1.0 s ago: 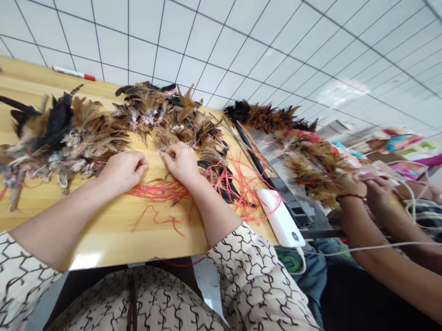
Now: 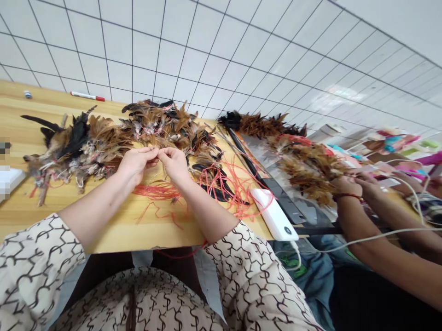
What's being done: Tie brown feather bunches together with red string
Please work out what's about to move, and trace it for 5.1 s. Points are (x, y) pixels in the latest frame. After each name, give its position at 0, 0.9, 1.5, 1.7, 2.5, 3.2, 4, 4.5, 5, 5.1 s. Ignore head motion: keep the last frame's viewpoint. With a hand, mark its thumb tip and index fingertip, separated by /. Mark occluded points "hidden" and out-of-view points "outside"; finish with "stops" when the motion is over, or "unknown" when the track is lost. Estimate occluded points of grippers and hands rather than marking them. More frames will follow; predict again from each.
left hand: (166, 150)/(159, 150) (155, 154)/(156, 152) (158, 154)/(157, 154) (160, 155)/(158, 157) (160, 156)/(161, 157) (156, 153)/(157, 156) (160, 159)/(160, 160) (160, 160)/(162, 164) (155, 153)/(155, 155) (156, 154)/(156, 155)
right hand: (155, 151)/(154, 156) (159, 155)/(160, 159) (161, 152)/(168, 158) (151, 156)/(160, 162) (163, 153)/(169, 158) (156, 152)/(168, 158) (156, 153)/(163, 155) (161, 148)/(167, 153) (178, 154)/(178, 155) (177, 155)/(178, 156)

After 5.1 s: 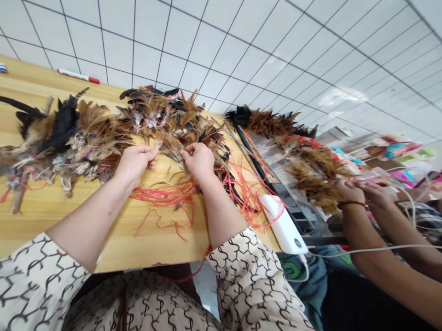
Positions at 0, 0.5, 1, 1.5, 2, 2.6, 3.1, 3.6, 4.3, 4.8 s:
brown feather bunch: (168, 141) (168, 138) (168, 137) (168, 139) (165, 139) (169, 140) (178, 144) (184, 143) (181, 143) (174, 143)
left hand: (158, 152)/(158, 153) (160, 152)/(159, 155) (160, 152)/(161, 155) (163, 153)/(165, 157) (165, 154)/(162, 155) (163, 161)/(164, 160) (166, 160)/(166, 161) (172, 153)/(170, 155) (164, 158)/(168, 166) (156, 156)/(156, 164)
right hand: (181, 152)/(181, 154) (177, 148)/(182, 154) (163, 149)/(174, 158) (158, 152)/(171, 160) (161, 149)/(171, 159) (158, 157)/(166, 156) (164, 155)/(169, 158) (166, 148)/(171, 155) (161, 148)/(169, 157) (190, 134)/(196, 140)

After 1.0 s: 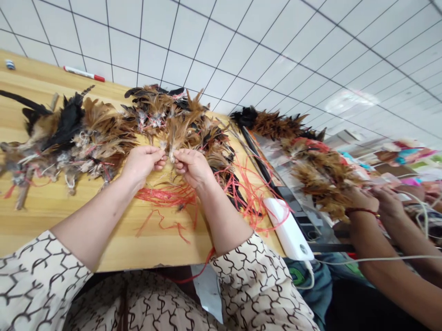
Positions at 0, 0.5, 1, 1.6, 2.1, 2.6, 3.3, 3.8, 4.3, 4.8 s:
brown feather bunch: (173, 137) (172, 139) (170, 139) (173, 140) (183, 144) (189, 143) (186, 143) (178, 143) (168, 132) (169, 131)
left hand: (164, 152)/(166, 155) (167, 153)/(169, 157) (169, 154)/(166, 155) (166, 161)/(168, 160) (170, 161)/(170, 162) (176, 153)/(174, 155) (168, 158)/(172, 166) (160, 156)/(160, 164) (158, 149)/(162, 154) (159, 150)/(163, 154)
right hand: (167, 149)/(178, 158) (162, 152)/(175, 161) (165, 149)/(175, 160) (162, 157)/(170, 156) (168, 155)/(173, 159) (170, 148)/(175, 155) (166, 148)/(173, 157) (195, 134)/(201, 141) (177, 158)/(180, 156) (183, 150)/(182, 154)

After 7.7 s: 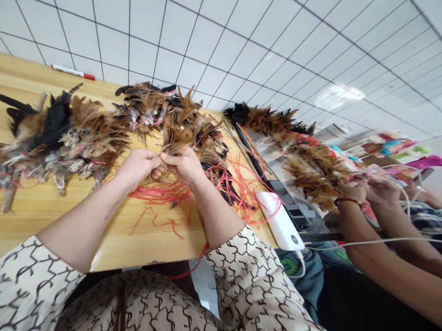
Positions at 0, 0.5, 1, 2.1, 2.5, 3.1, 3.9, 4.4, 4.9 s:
brown feather bunch: (175, 138) (173, 139) (177, 138) (179, 137) (188, 137) (185, 139) (182, 137) (164, 147) (162, 149)
left hand: (164, 161)/(165, 165) (161, 148)/(156, 147) (160, 149)/(155, 148) (160, 153)/(162, 156) (164, 147)/(158, 150) (143, 133)/(138, 133) (150, 131)/(155, 144) (147, 133)/(154, 138) (151, 140)/(157, 145)
right hand: (154, 152)/(167, 157) (151, 158)/(160, 158) (154, 151)/(171, 156) (154, 149)/(167, 156) (165, 142)/(179, 149) (162, 144)/(176, 150) (159, 145)/(172, 154) (139, 157)/(145, 160) (137, 163)/(144, 163)

